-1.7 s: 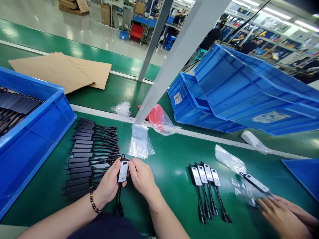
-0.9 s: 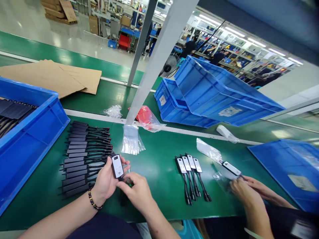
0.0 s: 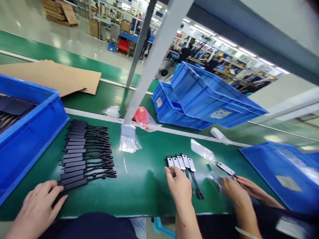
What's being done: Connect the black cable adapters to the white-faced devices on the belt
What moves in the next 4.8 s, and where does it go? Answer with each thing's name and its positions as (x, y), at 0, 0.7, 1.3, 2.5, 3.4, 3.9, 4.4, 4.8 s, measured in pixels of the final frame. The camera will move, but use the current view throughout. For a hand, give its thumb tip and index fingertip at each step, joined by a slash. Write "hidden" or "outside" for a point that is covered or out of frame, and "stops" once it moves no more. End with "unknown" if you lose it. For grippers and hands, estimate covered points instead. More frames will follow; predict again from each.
white-faced device with black cable: (75, 184) (81, 179) (103, 168) (106, 177) (106, 169) (153, 162) (165, 162) (165, 166)
right hand: (166, 170)/(168, 171) (96, 192)/(98, 195) (105, 189)/(108, 191) (114, 167)/(117, 174) (114, 184)/(118, 182) (155, 174)/(156, 182) (160, 170)/(163, 173) (98, 182)/(97, 180)

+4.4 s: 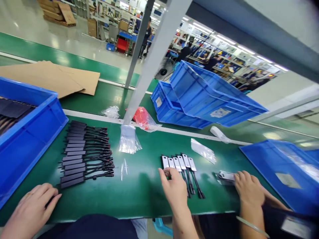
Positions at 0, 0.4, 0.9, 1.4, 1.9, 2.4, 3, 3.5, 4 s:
white-faced device with black cable: (72, 183) (72, 187) (82, 175) (92, 178) (100, 181) (101, 180) stops
left hand: (60, 197)/(56, 195) (57, 200)/(56, 199) (70, 174)/(71, 168) (87, 169)/(99, 170) (97, 170)/(107, 181) (97, 170)/(109, 181) (98, 169)/(109, 180) stops
right hand: (159, 171)/(163, 173) (97, 184)/(96, 182) (93, 190)/(94, 194) (102, 191)/(104, 185) (109, 171)/(112, 177) (111, 169)/(114, 176) (113, 169)/(115, 174) stops

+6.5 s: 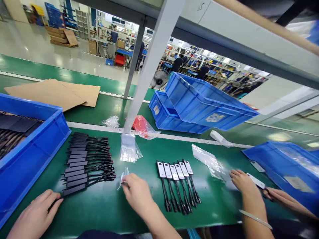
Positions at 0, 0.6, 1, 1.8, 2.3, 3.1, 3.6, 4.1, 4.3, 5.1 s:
white-faced device with black cable: (74, 190) (91, 171) (107, 188) (110, 189) (109, 186) (110, 177) (154, 168) stops
white-faced device with black cable: (76, 183) (76, 183) (76, 183) (76, 183) (76, 183) (76, 183) (76, 183) (76, 183) (75, 187) (86, 185)
clear protective film strip: hidden hidden hidden hidden (117, 189) (121, 183) (121, 183) (121, 183) (121, 183) hidden
left hand: (62, 202)/(61, 198) (68, 178)/(76, 166) (102, 180)/(113, 181) (106, 183)/(115, 187) (104, 180)/(113, 185) (101, 177)/(117, 173) (97, 197)/(104, 189) (65, 195)/(64, 188) (67, 196)/(67, 193) (87, 180)/(90, 167)
right hand: (127, 184)/(125, 184) (106, 190)/(105, 191) (123, 185)/(120, 182) (119, 177)/(120, 184) (121, 181)/(126, 192) (115, 205)/(119, 207) (154, 185)/(158, 189) (151, 176)/(157, 181) (136, 178)/(137, 180) (100, 204)/(103, 208)

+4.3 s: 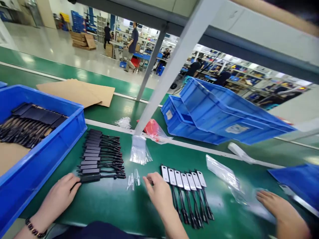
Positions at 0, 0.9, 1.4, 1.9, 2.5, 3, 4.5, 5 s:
white-faced device with black cable: (185, 181) (185, 181) (185, 181) (185, 181) (185, 181) (185, 181) (185, 181) (182, 175)
white-faced device with black cable: (178, 179) (178, 179) (178, 179) (178, 179) (178, 179) (178, 179) (178, 179) (175, 172)
white-faced device with black cable: (172, 177) (172, 177) (172, 177) (172, 177) (172, 177) (172, 177) (172, 177) (168, 171)
white-faced device with black cable: (165, 174) (165, 174) (165, 174) (165, 174) (165, 174) (165, 174) (165, 174) (160, 168)
white-faced device with black cable: (90, 178) (103, 177) (113, 183) (115, 184) (115, 183) (116, 182) (163, 168) (157, 167)
white-faced device with black cable: (191, 181) (191, 181) (191, 181) (191, 181) (191, 181) (191, 181) (191, 181) (188, 175)
left hand: (81, 185)/(80, 182) (102, 173)/(103, 161) (110, 176)/(119, 186) (112, 178)/(118, 188) (112, 179)/(120, 184) (113, 178)/(119, 184) (140, 174)/(144, 168) unknown
right hand: (146, 178)/(147, 181) (111, 197)/(114, 202) (126, 178)/(125, 183) (125, 175)/(126, 182) (128, 180)/(133, 192) (121, 186)/(121, 186) (178, 183)/(182, 183) (203, 165)/(203, 173)

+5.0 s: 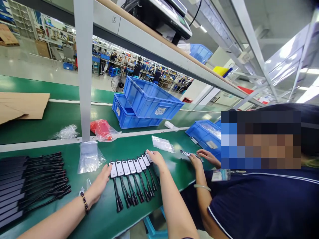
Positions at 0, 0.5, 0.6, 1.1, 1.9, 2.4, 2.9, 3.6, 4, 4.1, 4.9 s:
white-faced device with black cable: (137, 166) (148, 167) (153, 165) (160, 169) stops
white-faced device with black cable: (132, 167) (144, 169) (149, 167) (156, 171) stops
white-faced device with black cable: (126, 168) (139, 171) (144, 169) (152, 172) stops
white-faced device with black cable: (120, 169) (133, 173) (138, 172) (148, 174) stops
white-faced device with black cable: (113, 170) (129, 174) hidden hidden hidden (146, 176) stops
white-faced device with black cable: outside outside outside outside outside (16, 224) (35, 223) (45, 227) (45, 227) (45, 226) (55, 212)
white-faced device with black cable: (142, 163) (153, 165) (157, 163) (160, 164) (165, 165) stops
white-faced device with black cable: (146, 160) (157, 162) (160, 160) (163, 161) (167, 163) stops
white-faced device with black cable: (149, 157) (160, 158) (164, 156) (156, 163) (128, 185) hidden hidden hidden hidden hidden hidden
right hand: (148, 150)/(150, 157) (159, 150)/(162, 154) (161, 149)/(164, 153) (149, 147)/(151, 150) (26, 231)/(31, 233) outside (56, 225)/(57, 218) (61, 205)/(68, 210) (57, 207)/(67, 217) (56, 211)/(65, 223) (58, 234)/(68, 215)

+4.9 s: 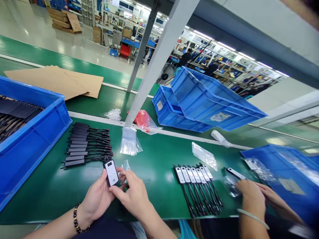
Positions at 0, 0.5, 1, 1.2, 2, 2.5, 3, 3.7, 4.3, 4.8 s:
white-faced device with black cable: (112, 173) (162, 171) (173, 175) stops
white-faced device with black cable: (74, 163) (74, 163) (74, 163) (74, 164) (90, 173) (103, 178) (103, 177) (104, 178) (98, 173) (130, 168)
left hand: (107, 169)/(121, 169) (110, 174)/(118, 172) (72, 176)/(71, 177) (75, 178)/(80, 174) (80, 168)/(94, 162) (98, 172)/(107, 174) (98, 172)/(107, 174) (99, 172)/(107, 172) (93, 168)/(104, 169) (109, 177)/(117, 169)
right hand: (112, 189)/(117, 178) (164, 178)/(167, 182) (152, 163)/(151, 163) (107, 166)/(106, 164) (101, 186)/(103, 181) (111, 168)/(113, 173) (109, 167)/(115, 176) (109, 167)/(114, 177) (124, 169)/(129, 170) (131, 181)/(131, 181)

